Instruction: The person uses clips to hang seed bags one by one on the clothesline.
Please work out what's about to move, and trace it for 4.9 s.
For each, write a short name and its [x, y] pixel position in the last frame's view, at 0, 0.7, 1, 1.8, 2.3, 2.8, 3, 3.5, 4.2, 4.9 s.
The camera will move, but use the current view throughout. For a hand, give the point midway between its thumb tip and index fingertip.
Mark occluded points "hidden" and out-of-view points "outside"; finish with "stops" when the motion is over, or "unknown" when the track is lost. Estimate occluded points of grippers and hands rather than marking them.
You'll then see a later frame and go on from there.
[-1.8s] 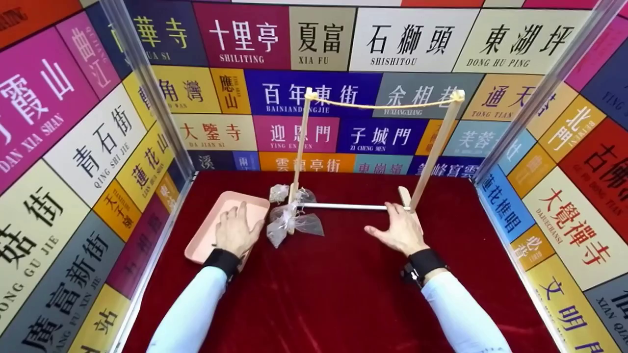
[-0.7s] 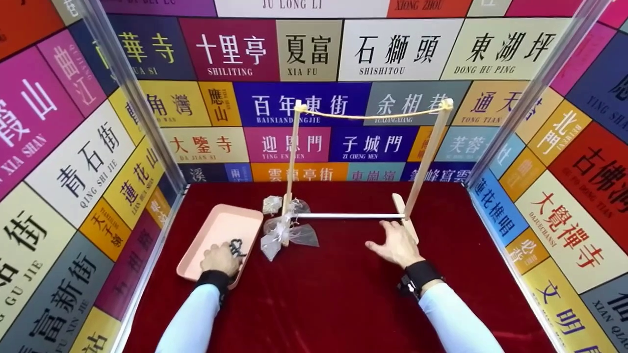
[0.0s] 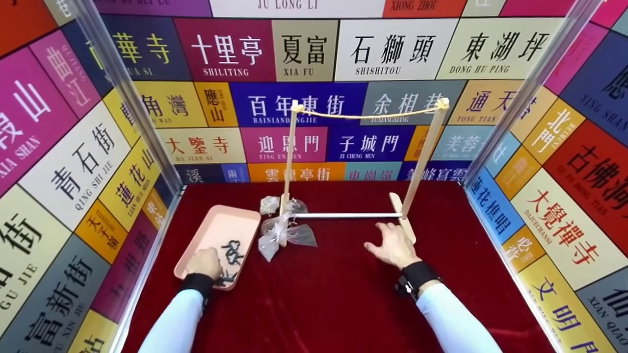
teal clip: hidden [243, 229] [263, 227] [318, 224] [324, 224] [340, 227] [343, 232] [343, 233] [348, 224] [349, 177]
translucent mesh seed bag: [269, 244] [269, 244] [269, 244] [269, 244] [269, 244] [277, 233] [280, 229] [282, 227] [288, 216] [306, 140]
left hand: [222, 257] [255, 226] [275, 222] [320, 213] [318, 211] [287, 214] [289, 224] [282, 222] [297, 189] [314, 112]
right hand: [378, 230] [372, 224] [366, 222] [328, 224] [334, 225] [353, 228] [357, 231] [358, 232] [363, 222] [367, 177]

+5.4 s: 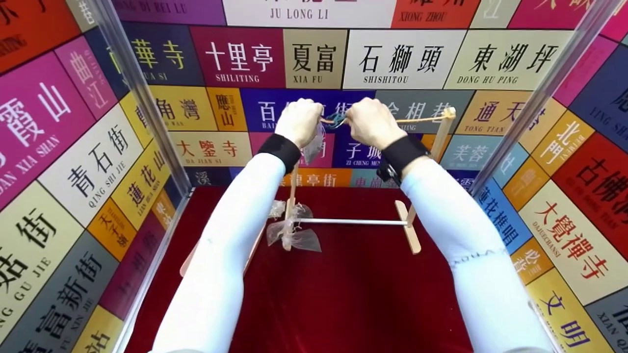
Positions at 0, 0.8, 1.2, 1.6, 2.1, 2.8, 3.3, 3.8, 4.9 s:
teal clip: [336, 121] [323, 124] [323, 133] [329, 151] stops
teal clip: [222, 277] [222, 277] [222, 277] [222, 277] [222, 277] [222, 277] [223, 277] [225, 277] [295, 238]
translucent mesh seed bag: [315, 145] [315, 149] [314, 152] [317, 164] [327, 164] stops
left hand: [322, 114] [321, 116] [322, 124] [322, 134] [291, 153] [236, 235] [234, 270] [234, 271] [305, 228]
right hand: [355, 119] [340, 122] [337, 136] [349, 154] [369, 175] [378, 200] [376, 222] [375, 231] [349, 235]

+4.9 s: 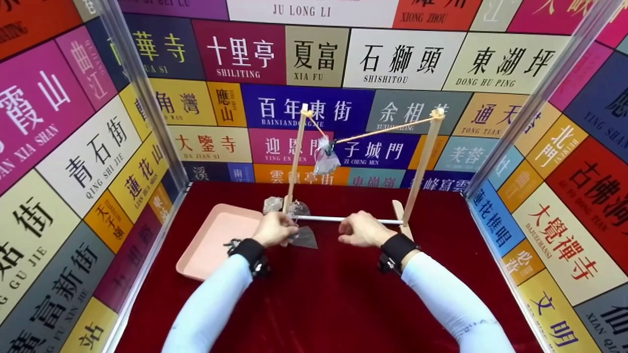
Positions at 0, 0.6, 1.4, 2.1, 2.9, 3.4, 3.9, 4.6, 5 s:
teal clip: [292, 233] [322, 229] [336, 229] [341, 232] [342, 242] [342, 238] [365, 156] [354, 137] [348, 147]
translucent mesh seed bag: [305, 238] [305, 238] [305, 238] [303, 236] [329, 208] [345, 164] [340, 159] [339, 161] [338, 168]
left hand: [302, 224] [328, 215] [294, 218] [298, 225] [342, 183] [353, 139] [347, 133] stops
right hand: [346, 232] [333, 230] [354, 233] [358, 234] [364, 244] [365, 237] [387, 165] [375, 125] [365, 142]

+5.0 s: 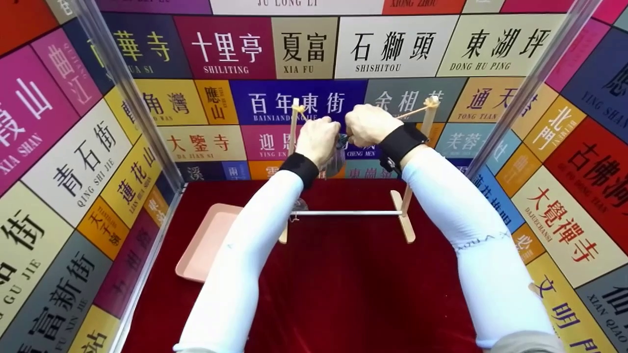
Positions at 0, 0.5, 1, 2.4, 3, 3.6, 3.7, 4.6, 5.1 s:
teal clip: [230, 244] [230, 244] [230, 244] [230, 244] [232, 252] [227, 247] [226, 244] [282, 223] [327, 224]
left hand: [340, 131] [341, 135] [317, 136] [243, 246] [235, 246] [234, 242] [232, 239] [289, 217] [331, 212]
right hand: [359, 135] [356, 144] [365, 159] [379, 198] [380, 212] [379, 218] [378, 220] [352, 224] [337, 224]

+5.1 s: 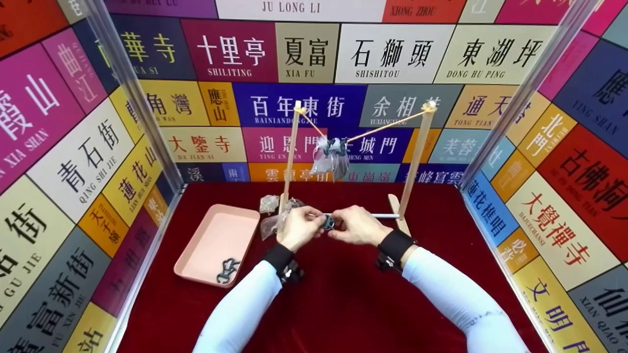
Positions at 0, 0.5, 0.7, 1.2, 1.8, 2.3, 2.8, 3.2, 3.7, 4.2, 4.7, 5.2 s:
teal clip: [327, 223] [329, 223] [331, 223] [347, 224] [347, 228] [350, 234] [354, 235] [359, 228] [372, 155] [367, 136] [361, 145] [362, 147]
translucent mesh seed bag: [269, 226] [269, 226] [269, 226] [282, 216] [283, 220] [290, 229] [338, 211] [362, 175] [354, 159] [354, 162] [349, 167] [355, 165]
left hand: [330, 213] [329, 216] [317, 216] [289, 211] [289, 217] [296, 210] [342, 196] [368, 144] [356, 131] [358, 131] [358, 135] [356, 138]
right hand: [336, 224] [342, 219] [346, 222] [365, 225] [364, 228] [366, 235] [372, 235] [379, 224] [391, 159] [386, 127] [377, 142] [377, 163]

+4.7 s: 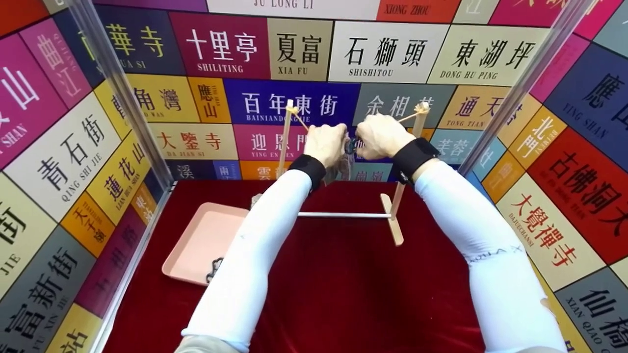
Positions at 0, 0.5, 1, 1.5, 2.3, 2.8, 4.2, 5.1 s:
teal clip: [217, 265] [217, 265] [217, 265] [217, 265] [224, 262] [227, 244] [319, 232] [341, 231]
left hand: [350, 135] [348, 137] [293, 164] [230, 228] [229, 259] [235, 241] [307, 221] [278, 191]
right hand: [369, 142] [369, 163] [373, 181] [375, 197] [370, 216] [366, 221] [335, 231] [359, 231]

